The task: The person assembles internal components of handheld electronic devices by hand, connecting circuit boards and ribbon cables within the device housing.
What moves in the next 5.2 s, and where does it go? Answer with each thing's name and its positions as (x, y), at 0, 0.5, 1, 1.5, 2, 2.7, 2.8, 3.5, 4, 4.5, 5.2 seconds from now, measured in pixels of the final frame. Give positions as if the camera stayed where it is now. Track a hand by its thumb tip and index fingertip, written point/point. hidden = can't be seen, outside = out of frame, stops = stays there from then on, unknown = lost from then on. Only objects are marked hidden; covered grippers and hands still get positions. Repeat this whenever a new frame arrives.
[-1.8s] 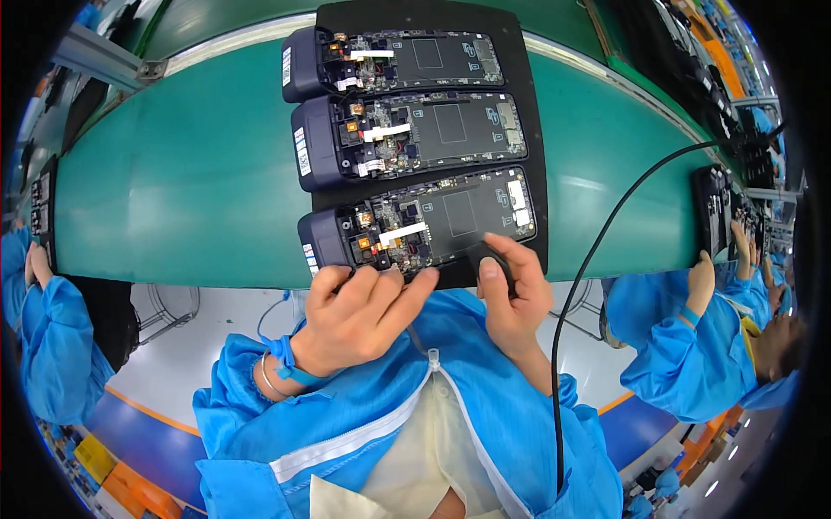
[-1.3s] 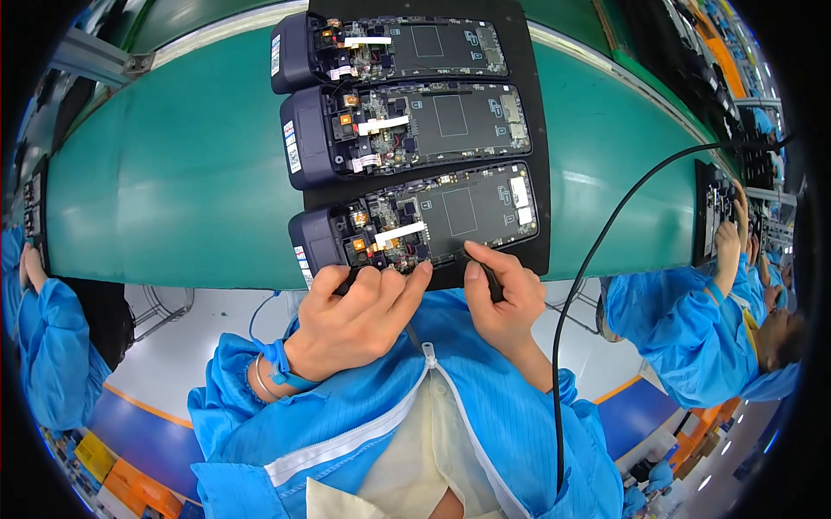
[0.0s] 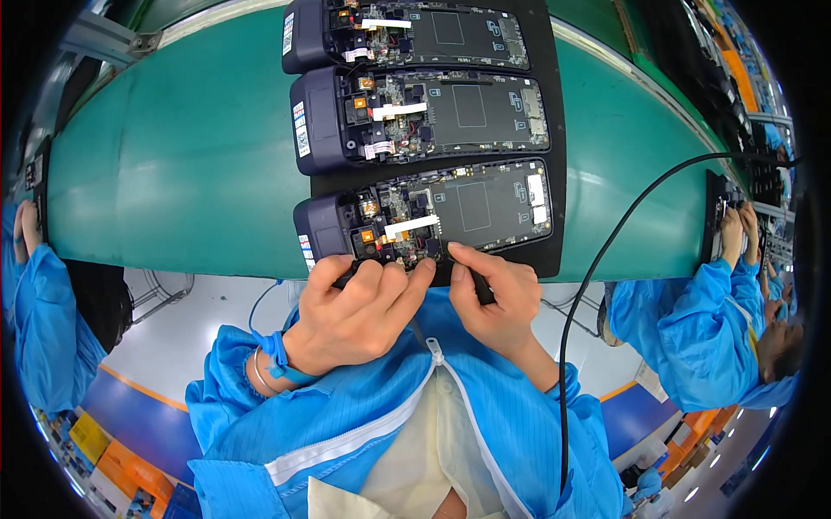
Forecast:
open navy handheld terminal with white ribbon cable: (423, 219) (423, 219) (423, 219) (423, 219) (423, 219) (423, 219) (423, 219) (444, 245) (433, 257) stops
small black pry tool: (479, 282) (480, 284) (474, 283) (465, 293) (453, 291) (451, 288) (452, 287) (551, 258) (521, 170) (489, 166) (489, 168)
left hand: (401, 293)/(418, 261) (398, 295)/(416, 266) (401, 295)/(417, 265) (392, 283)/(389, 276) (394, 278)/(388, 274) (392, 279)/(391, 273) (392, 279)/(390, 274) (387, 306)/(353, 233) (411, 170)/(416, 156) (400, 183)/(432, 155) (395, 189)/(419, 162)
right hand: (459, 266)/(455, 246) (457, 268)/(452, 249) (453, 269)/(448, 249) (444, 278)/(445, 254) (433, 273)/(433, 252) (424, 274)/(427, 252) (424, 275)/(427, 252) (560, 251)/(560, 225) (510, 168)/(511, 140) (475, 160)/(477, 140) (471, 165)/(473, 144)

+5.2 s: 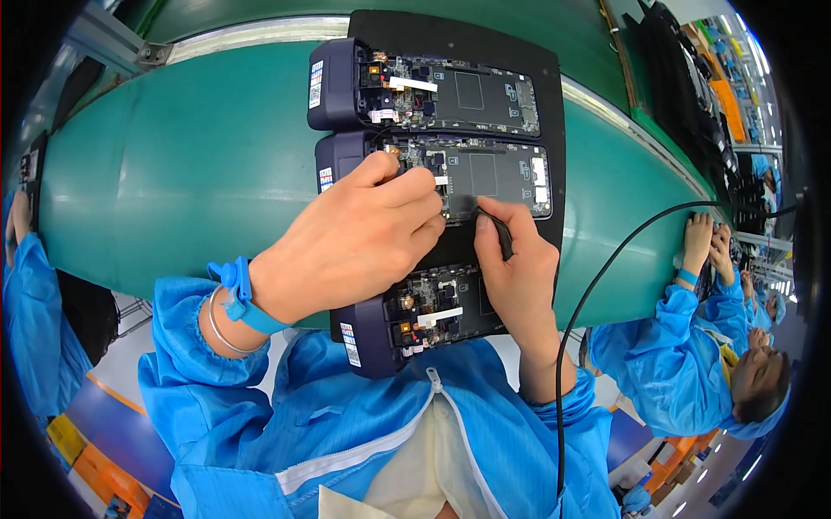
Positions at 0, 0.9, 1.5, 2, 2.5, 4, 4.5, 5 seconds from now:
small black pry tool: (496, 228) (470, 233) (466, 237) (462, 238) (448, 234) (448, 241) (440, 237) (541, 195)
left hand: (410, 247)/(433, 222) (406, 247)/(424, 231) (404, 253)/(422, 236) (390, 238)/(384, 229) (391, 229)/(383, 227) (392, 228)/(380, 234) (395, 229)/(387, 224) (372, 220)/(329, 142)
right hand: (479, 224)/(483, 204) (452, 223)/(455, 205) (448, 224)/(449, 205) (446, 234)/(450, 209) (430, 231)/(436, 210) (431, 230)/(435, 213) (424, 232)/(427, 215) (559, 187)/(552, 167)

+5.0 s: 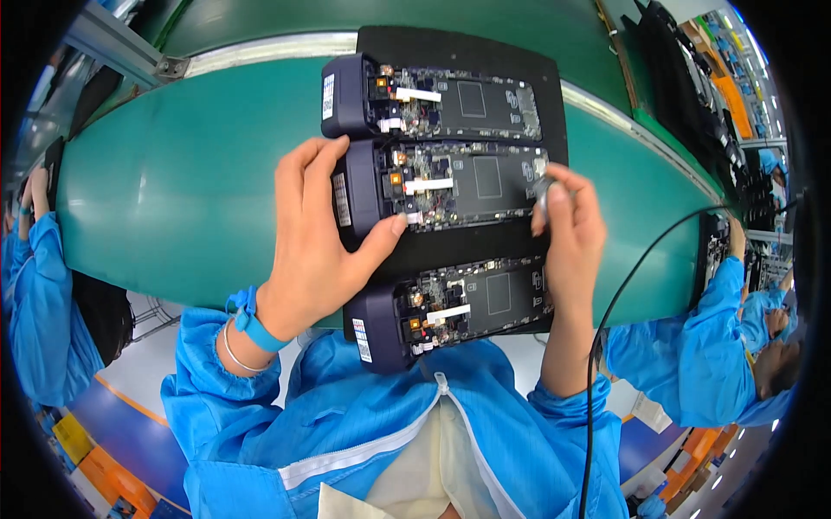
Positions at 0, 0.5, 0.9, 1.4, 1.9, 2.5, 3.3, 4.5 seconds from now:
open navy handheld terminal with white ribbon cable: (441, 186) (446, 223) stops
small black pry tool: (544, 195) (520, 152) (493, 144) (485, 144) (471, 143) (465, 144) (448, 139) (433, 142)
left hand: (385, 220)/(344, 147) (415, 141)/(411, 116) (412, 149)/(445, 132) (408, 154)/(435, 138) (404, 151)/(426, 137) (396, 150)/(419, 139) (390, 138)/(380, 133) (386, 138)/(379, 133)
right hand: (560, 186)/(553, 168) (517, 149)/(509, 132) (483, 138)/(482, 125) (473, 139)/(475, 128) (456, 138)/(457, 125) (448, 139)/(449, 127) (435, 141)/(440, 122) (423, 143)/(427, 130)

